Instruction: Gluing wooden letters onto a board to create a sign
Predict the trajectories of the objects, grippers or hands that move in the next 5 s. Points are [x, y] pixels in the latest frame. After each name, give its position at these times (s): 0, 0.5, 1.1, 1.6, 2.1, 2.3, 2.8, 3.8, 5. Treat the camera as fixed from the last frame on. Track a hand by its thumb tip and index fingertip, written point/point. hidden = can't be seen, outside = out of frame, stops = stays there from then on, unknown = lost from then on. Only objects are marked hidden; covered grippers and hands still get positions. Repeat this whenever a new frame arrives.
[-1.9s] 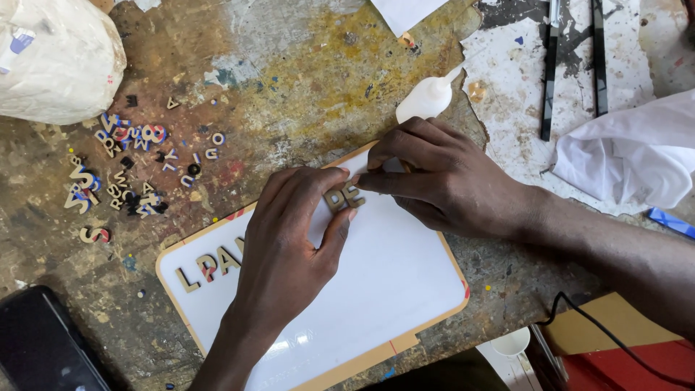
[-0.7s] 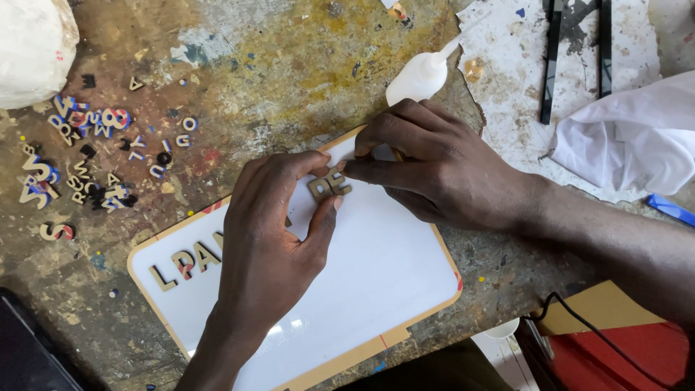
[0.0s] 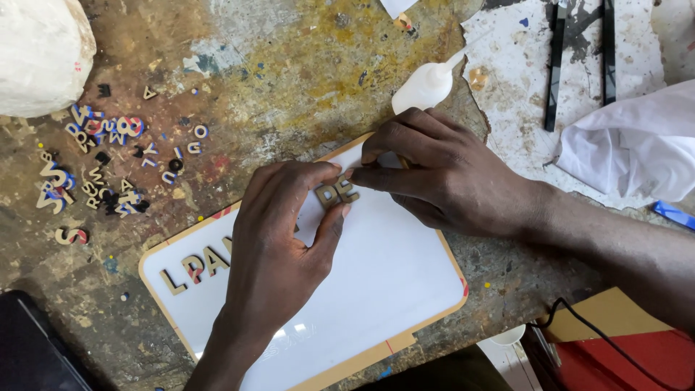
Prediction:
right hand: [379, 185]/[351, 175] [382, 182]/[351, 171] [381, 182]/[351, 175] [381, 183]/[351, 176] [382, 184]/[350, 175] [381, 186]/[352, 175] [383, 183]/[349, 173] [357, 195]/[346, 177] [354, 193]/[351, 180]

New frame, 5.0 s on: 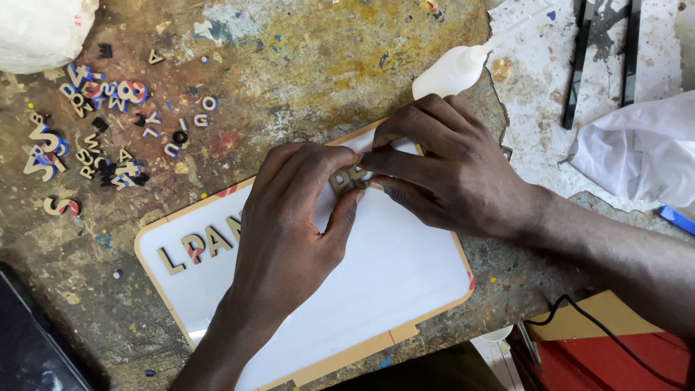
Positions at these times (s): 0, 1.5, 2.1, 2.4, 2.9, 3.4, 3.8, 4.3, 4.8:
left hand: [355, 188]/[356, 162] [332, 186]/[342, 162] [313, 190]/[333, 156] [316, 188]/[334, 161] [314, 186]/[333, 159] [315, 176]/[336, 154] [315, 178]/[335, 160] [324, 182]/[337, 162] [342, 177]/[344, 155]

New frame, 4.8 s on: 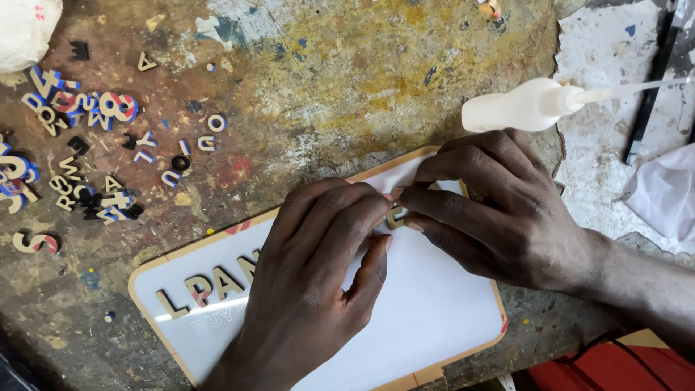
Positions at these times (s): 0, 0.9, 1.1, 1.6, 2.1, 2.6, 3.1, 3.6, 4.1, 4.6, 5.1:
wooden letter E: [396, 215] [397, 216] [397, 217] [398, 218] [397, 217] [396, 214] [401, 218] [400, 218] [398, 219] [406, 230] [406, 225]
left hand: [382, 229]/[387, 205] [389, 226]/[397, 200] [390, 223]/[397, 203] [389, 224]/[402, 209] [393, 227]/[398, 207] [353, 230]/[381, 203] [397, 224]/[398, 227] [394, 219]/[396, 223] [394, 233]/[395, 229] [393, 234]/[394, 232] [393, 230]/[403, 242]
right hand: [412, 219]/[407, 193] [413, 217]/[410, 197] [413, 218]/[408, 195] [419, 218]/[408, 197] [415, 218]/[407, 198] [415, 219]/[402, 196] [417, 215]/[408, 200] [417, 216]/[411, 200] [416, 219]/[410, 179] [449, 235]/[422, 224] [446, 232]/[422, 225]

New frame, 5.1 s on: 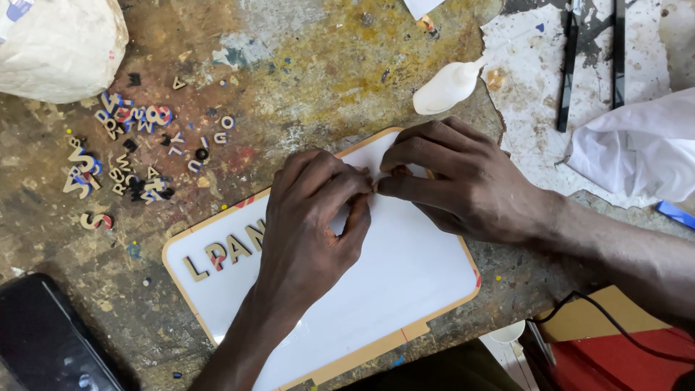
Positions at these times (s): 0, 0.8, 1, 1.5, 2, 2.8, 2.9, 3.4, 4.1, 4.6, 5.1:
left hand: [359, 187]/[366, 195] [362, 191]/[365, 204] [362, 191]/[369, 202] [361, 188]/[366, 198] [362, 195]/[363, 174] [364, 197]/[362, 178] [359, 198]/[360, 180] [365, 195]/[361, 182] [360, 199]/[362, 180] [364, 194]/[366, 173] [355, 193]/[355, 164]
right hand: [398, 184]/[383, 184] [405, 172]/[374, 170] [408, 176]/[377, 172] [402, 174]/[379, 181] [400, 184]/[384, 187] [404, 190]/[377, 188] [401, 184]/[381, 188] [416, 189]/[382, 187] [403, 194]/[385, 191] [398, 179]/[396, 199] [397, 180]/[398, 197]

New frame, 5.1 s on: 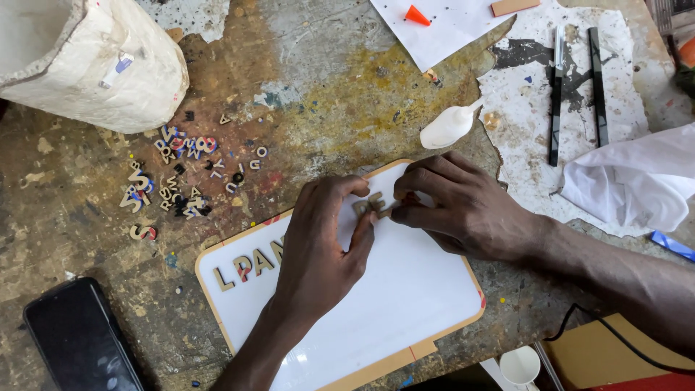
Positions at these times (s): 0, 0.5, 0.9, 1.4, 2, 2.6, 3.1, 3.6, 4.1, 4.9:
left hand: [367, 213]/[367, 188] [357, 213]/[367, 191] [357, 210]/[367, 216] [359, 219]/[378, 210] [355, 233]/[379, 208] [353, 231]/[378, 208] [357, 224]/[377, 206] stops
right hand: [403, 202]/[404, 217] [409, 203]/[400, 213] [412, 211]/[391, 204] [408, 220]/[381, 211] [409, 221]/[381, 212] [402, 221]/[386, 216] [405, 216]/[386, 204] [409, 209]/[385, 201] [407, 211]/[380, 193] [408, 209]/[388, 203]

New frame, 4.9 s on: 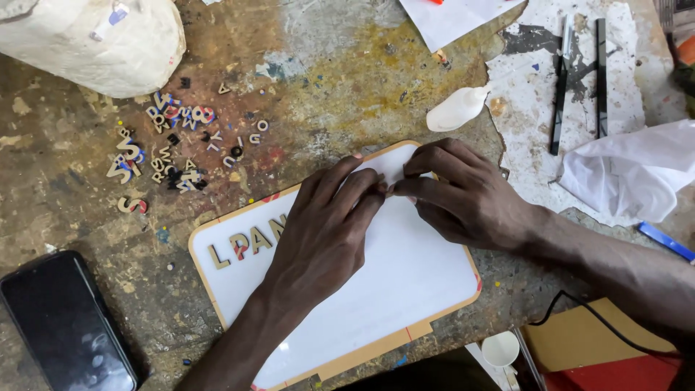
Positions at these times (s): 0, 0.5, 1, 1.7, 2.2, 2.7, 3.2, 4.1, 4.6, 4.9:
white glue bottle: [456, 110] [456, 110] [456, 110] [456, 116] [451, 153] [445, 162] [443, 163] [442, 166] [443, 163] [460, 135]
left hand: [360, 207]/[383, 188] [367, 202]/[384, 186] [357, 209]/[378, 178] [332, 256]/[332, 176] [323, 239]/[330, 200] [331, 240]/[333, 205] [335, 236]/[336, 228] [292, 211]/[328, 185] [276, 199]/[303, 156] [228, 206]/[216, 208]
right hand: [414, 193]/[394, 186] [416, 191]/[401, 178] [484, 149]/[477, 150] [444, 135]/[447, 108] [434, 178]/[427, 135] [430, 182]/[424, 145] [427, 184]/[419, 146] [425, 186]/[423, 157] [429, 189]/[423, 151] [446, 154]/[444, 109]

